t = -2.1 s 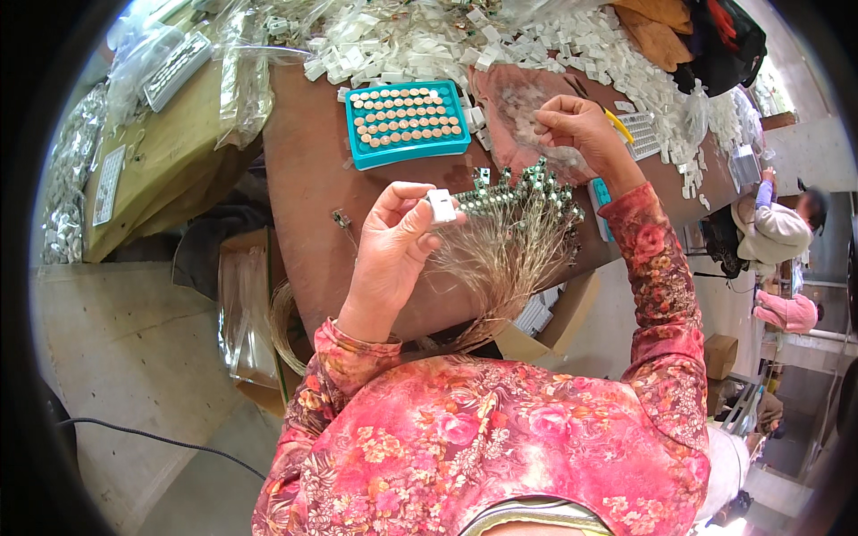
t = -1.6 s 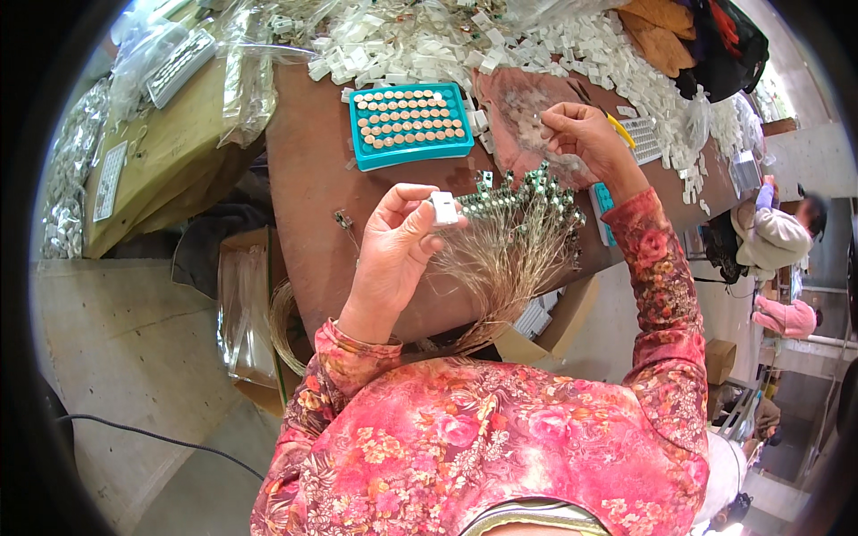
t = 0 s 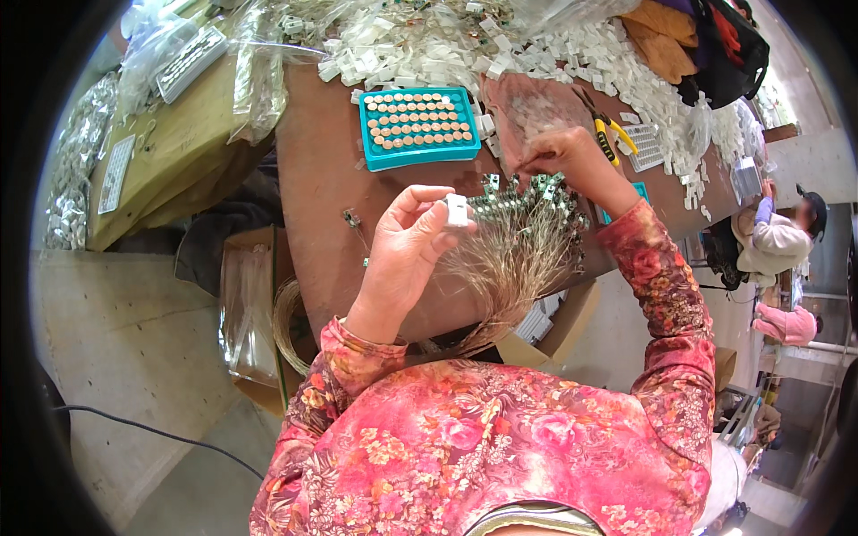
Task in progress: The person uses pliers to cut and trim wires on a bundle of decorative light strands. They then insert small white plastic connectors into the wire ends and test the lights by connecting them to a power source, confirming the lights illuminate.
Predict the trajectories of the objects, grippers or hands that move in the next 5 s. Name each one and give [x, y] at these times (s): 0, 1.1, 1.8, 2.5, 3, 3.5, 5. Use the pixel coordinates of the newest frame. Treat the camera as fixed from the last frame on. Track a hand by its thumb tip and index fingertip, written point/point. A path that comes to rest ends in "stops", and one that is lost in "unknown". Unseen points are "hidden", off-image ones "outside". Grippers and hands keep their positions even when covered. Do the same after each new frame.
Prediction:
small white plastic battery case: [457, 210] [470, 212] [472, 220] [473, 225] [473, 227] [475, 229] hidden
left hand: [434, 204]/[446, 191] [450, 210]/[456, 197] [446, 209]/[462, 197] [458, 216]/[470, 204] [456, 215]/[471, 206] [463, 219]/[474, 210] [406, 396]/[419, 387]
right hand: [531, 163]/[528, 155] [539, 196]/[534, 191] [495, 222]/[499, 210] [488, 223]/[497, 213] [490, 226]/[498, 217] [494, 226]/[494, 221] [546, 316]/[543, 314]

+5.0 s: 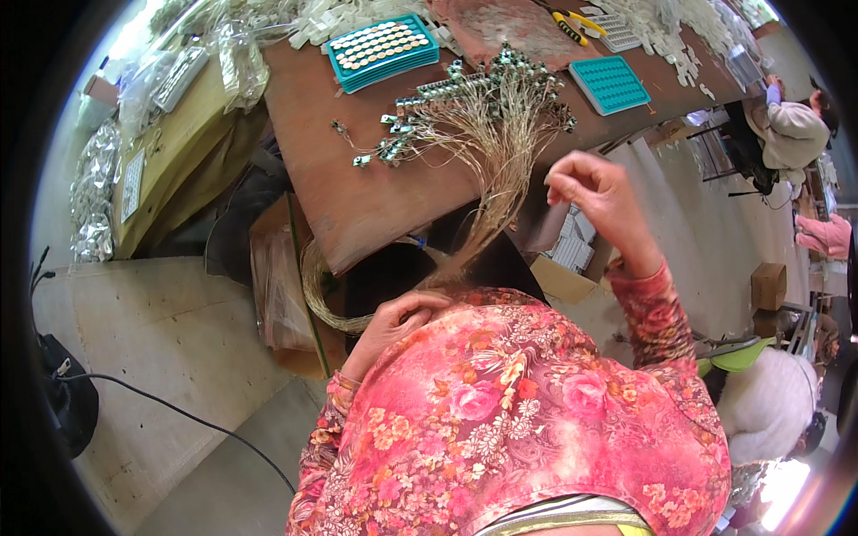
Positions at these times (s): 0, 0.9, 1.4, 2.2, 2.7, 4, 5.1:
small white plastic battery case: hidden hidden hidden hidden hidden [320, 66] [368, 106]
small green circuit board on wire: [338, 127] [338, 127] [338, 127] [338, 127] [337, 123] [402, 104] [384, 98]
left hand: [431, 313]/[444, 302] [427, 311]/[436, 301] [445, 274]/[458, 262] [337, 132]/[344, 111] [325, 136]/[331, 113] [304, 71]/[303, 70] [356, 118]/[358, 105]
right hand: [551, 183]/[549, 184] [581, 185]/[575, 177] [554, 194]/[551, 192] [579, 190]/[573, 185] [519, 117]/[511, 88] [409, 104]/[404, 103] [398, 93]/[391, 102]

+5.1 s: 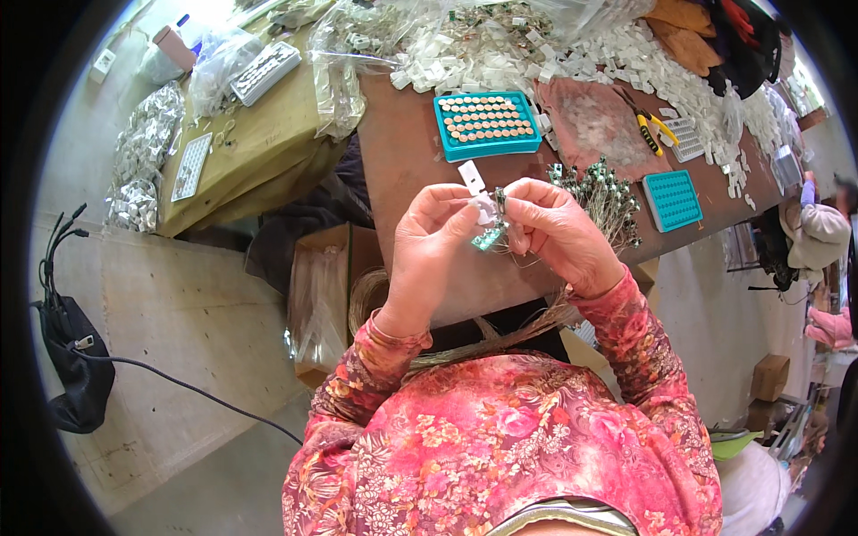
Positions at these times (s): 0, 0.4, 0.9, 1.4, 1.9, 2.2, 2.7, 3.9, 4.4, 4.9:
small white plastic battery case: [480, 197] [488, 195] [484, 201] [478, 203] [473, 198] [476, 195] [480, 155] [497, 159] [496, 156] [508, 157]
small green circuit board on wire: [499, 198] [494, 212] [489, 210] [483, 208] [478, 206] [480, 199] hidden hidden hidden hidden
left hand: [468, 207]/[469, 192] [486, 223]/[480, 206] [485, 218]/[473, 205] [476, 221]/[462, 209] [458, 202]/[464, 198] [458, 195]/[467, 194] [466, 158]/[470, 157] [486, 162]/[490, 158] [487, 159]/[488, 154] [496, 162]/[497, 153]
right hand: [515, 200]/[504, 203] [504, 220]/[502, 222] [502, 220]/[499, 229] [498, 227]/[501, 232] [487, 232]/[485, 233] [485, 235]/[487, 222] [535, 121]/[532, 113] [531, 136]/[529, 129] [534, 138]/[533, 130] [519, 161]/[515, 152]

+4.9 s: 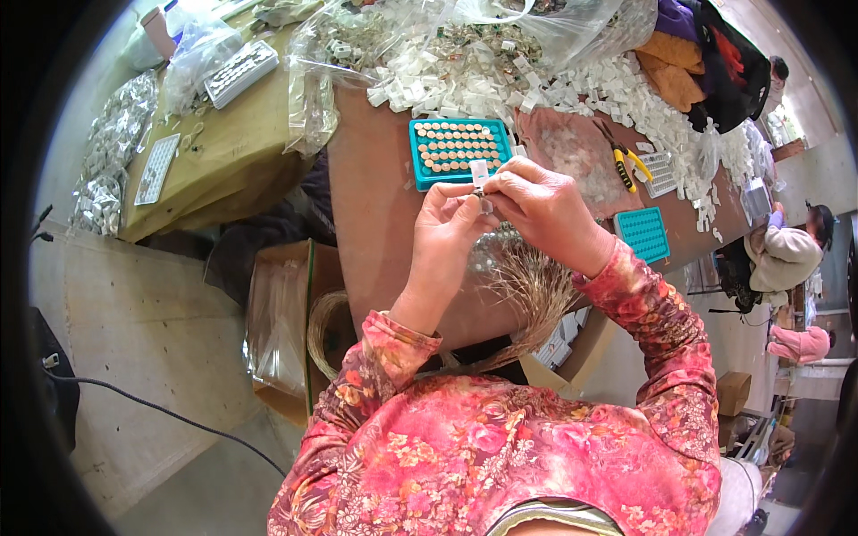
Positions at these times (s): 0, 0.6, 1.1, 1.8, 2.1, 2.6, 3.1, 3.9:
small white plastic battery case: [483, 192] [481, 192] [473, 189] [487, 193] [487, 197] [495, 201] [488, 220] [487, 200]
left hand: [471, 197]/[471, 186] [466, 192]/[470, 187] [460, 190]/[463, 185] [474, 199]/[476, 190] [474, 199]/[477, 192] [473, 200]/[480, 188] [469, 204]/[485, 197] [470, 196]/[473, 187]
right hand: [495, 198]/[492, 189] [494, 201]/[487, 192] [490, 127]/[486, 120] [498, 195]/[500, 187] [502, 205]/[498, 193] [505, 184]/[496, 175] [498, 229]/[489, 203] [544, 184]/[545, 158]

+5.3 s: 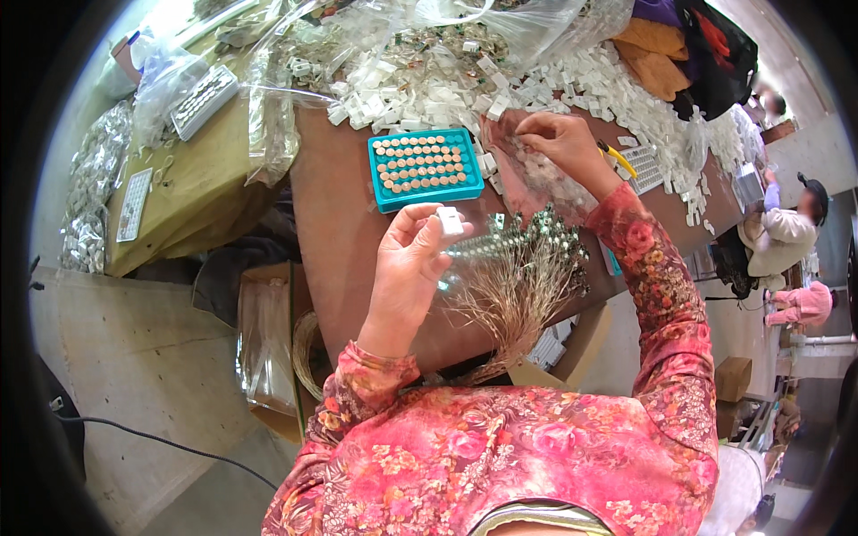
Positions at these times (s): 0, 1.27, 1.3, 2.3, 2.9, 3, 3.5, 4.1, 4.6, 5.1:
small white plastic battery case: [450, 221] [469, 231] [469, 232] [488, 256] [454, 268] [421, 273] [362, 320] [345, 334] [357, 350] [363, 360]
small green circuit board on wire: hidden hidden hidden hidden hidden hidden [395, 286] [385, 282] [459, 236] [465, 234]
left hand: [427, 221]/[433, 207] [452, 225]/[461, 215] [452, 225]/[462, 215] [476, 246]/[485, 235] [434, 255]/[449, 245] [394, 268]/[407, 251] [361, 322]/[353, 298] [342, 336]/[341, 317] [344, 354]/[346, 333] [360, 371]/[356, 346]
right hand: [521, 139]/[520, 134] [484, 229]/[486, 221] [484, 231]/[487, 223] [509, 250]/[509, 244] [469, 266]/[471, 255] [479, 256]/[471, 230] [474, 267]/[470, 262] [396, 282]/[401, 272] [468, 237]/[456, 230] [477, 223]/[477, 211]

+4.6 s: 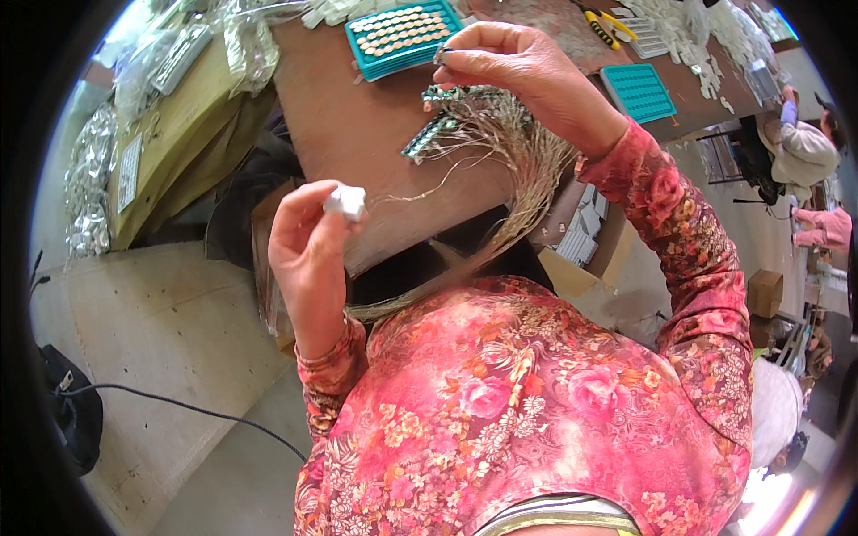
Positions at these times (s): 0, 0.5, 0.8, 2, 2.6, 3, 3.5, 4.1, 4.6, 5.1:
small white plastic battery case: [347, 202] [359, 221] [423, 277] hidden hidden hidden hidden hidden hidden hidden
small white plastic battery case: hidden hidden hidden hidden hidden hidden hidden hidden [330, 44] [336, 64]
small green circuit board on wire: [441, 56] [443, 44] [444, 36] hidden hidden outside [471, 40] [463, 40] [452, 39] [420, 39]
left hand: [333, 209]/[333, 185] [357, 234]/[350, 206] [420, 293]/[423, 268] [467, 270]/[466, 256] [433, 287]/[429, 264] [380, 128]/[381, 110] [341, 89]/[337, 83] [355, 4]/[334, 15] [328, 45]/[320, 54] [350, 76]/[341, 78]
right hand: [450, 55]/[440, 60] [454, 32]/[453, 26] [455, 35]/[454, 31] [460, 47]/[455, 43] [473, 41]/[465, 34] [509, 4]/outside [476, 59]/[472, 45] [470, 45]/[478, 44] [460, 42]/[465, 39] [433, 39]/[425, 34]

